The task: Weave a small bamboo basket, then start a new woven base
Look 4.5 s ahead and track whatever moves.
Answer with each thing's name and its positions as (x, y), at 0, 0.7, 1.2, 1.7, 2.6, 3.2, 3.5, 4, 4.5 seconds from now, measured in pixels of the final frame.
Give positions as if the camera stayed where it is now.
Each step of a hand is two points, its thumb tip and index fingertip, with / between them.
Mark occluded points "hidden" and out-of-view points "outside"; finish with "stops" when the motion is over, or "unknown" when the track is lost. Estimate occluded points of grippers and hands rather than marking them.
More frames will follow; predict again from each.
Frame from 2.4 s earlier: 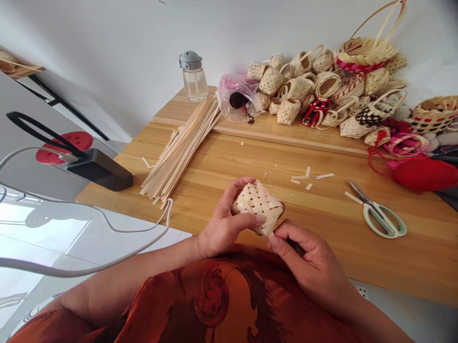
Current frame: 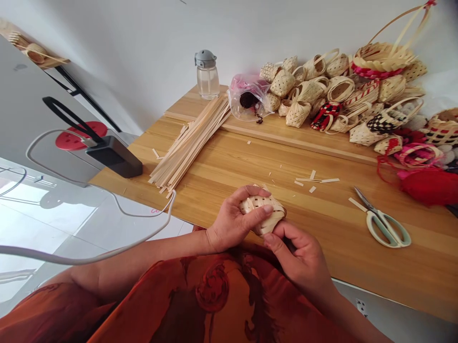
small woven bamboo basket: (263, 213) (264, 212) (259, 211) (265, 218) (265, 219) (259, 244) (261, 249) (260, 247) (258, 230)
left hand: (272, 208)/(268, 198) (276, 221)/(268, 194) (266, 214)/(259, 191) (275, 232)/(268, 197) (272, 237)/(263, 191) (267, 232)/(265, 219) (271, 240)/(269, 220) (268, 238)/(265, 231) (256, 197)/(269, 226)
right hand: (266, 231)/(273, 249) (273, 228)/(278, 245) (270, 232)/(274, 237) (275, 241)/(283, 254) (272, 248)/(279, 257) (268, 226)/(259, 222) (267, 230)/(272, 232) (260, 220)/(268, 226) (275, 207)/(261, 208)

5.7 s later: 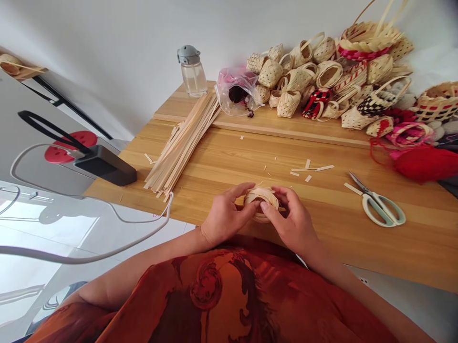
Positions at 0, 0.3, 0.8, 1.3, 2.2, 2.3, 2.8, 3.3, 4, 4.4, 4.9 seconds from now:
small woven bamboo basket: (260, 202) (262, 205) (260, 208) (263, 208) (269, 212) (268, 212) (264, 213) (258, 227) (253, 229) (252, 223) (250, 223)
left hand: (257, 202)/(256, 185) (254, 204)/(258, 190) (251, 201)/(257, 191) (258, 202)/(257, 193) (263, 224)/(267, 192) (263, 224)/(267, 191) (268, 238)/(265, 187) (268, 238)/(272, 205) (262, 230)/(260, 215) (258, 220)/(255, 206) (252, 220)/(252, 208)
right hand: (262, 204)/(270, 189) (262, 206)/(265, 188) (260, 210)/(263, 189) (265, 205)/(265, 190) (267, 208)/(265, 195) (265, 208)/(265, 195) (273, 201)/(270, 194) (274, 221)/(272, 226) (270, 225)/(270, 220) (267, 218)/(266, 212) (261, 215)/(263, 216)

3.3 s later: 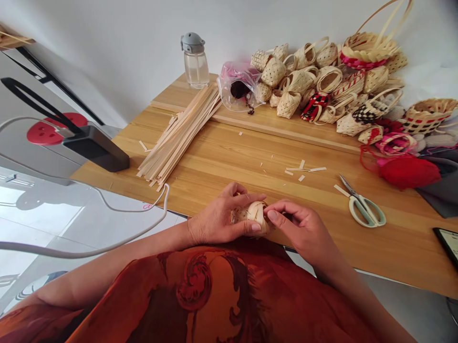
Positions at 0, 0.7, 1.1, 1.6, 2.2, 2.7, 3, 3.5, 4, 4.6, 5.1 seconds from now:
left hand: (261, 229)/(267, 198) (256, 222)/(254, 207) (252, 212)/(251, 198) (246, 211)/(247, 200) (245, 213)/(246, 206) (245, 212)/(247, 207) (240, 220)/(251, 209) (242, 221)/(254, 211) (249, 208)/(257, 202) (247, 215)/(251, 214) (241, 225)/(249, 203)
right hand: (268, 213)/(265, 218) (264, 217)/(264, 213) (261, 210)/(261, 205) (255, 207)/(257, 209) (257, 214)/(258, 214) (259, 212)/(260, 214) (259, 210)/(261, 211) (262, 212)/(263, 212) (260, 214)/(261, 213) (258, 222)/(260, 222) (256, 225)/(253, 208)

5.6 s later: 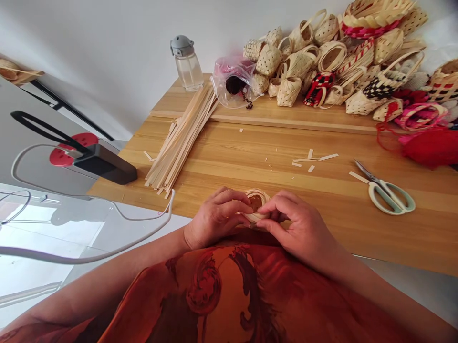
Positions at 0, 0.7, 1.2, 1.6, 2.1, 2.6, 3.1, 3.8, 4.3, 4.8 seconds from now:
small woven bamboo basket: (254, 210) (260, 205) (260, 206) (262, 217) (261, 213) (260, 204) (263, 217) (259, 227) (270, 225) (274, 222)
left hand: (250, 220)/(253, 212) (266, 233)/(266, 183) (266, 235)/(262, 185) (266, 245)/(264, 197) (268, 239)/(266, 195) (262, 236)/(254, 181) (267, 245)/(263, 196) (255, 186)/(266, 192) (276, 245)/(276, 194) (280, 242)/(278, 192)
right hand: (262, 220)/(261, 217) (267, 204)/(262, 186) (266, 208)/(267, 182) (272, 201)/(266, 195) (273, 196)/(267, 196) (282, 205)/(283, 204) (280, 221)/(275, 195) (283, 226)/(266, 201) (291, 223)/(283, 219) (293, 219)/(290, 222)

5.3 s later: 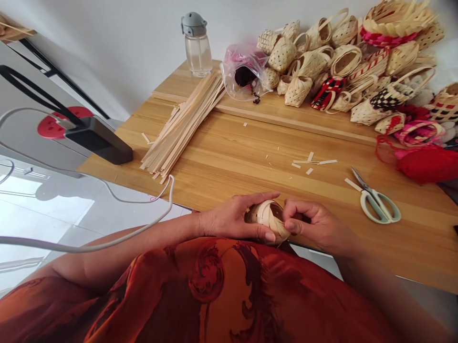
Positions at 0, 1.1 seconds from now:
small woven bamboo basket: (268, 222) (257, 180)
left hand: (275, 239)/(279, 193) (248, 187)/(253, 162)
right hand: (284, 222)/(293, 229) (289, 208)/(286, 199)

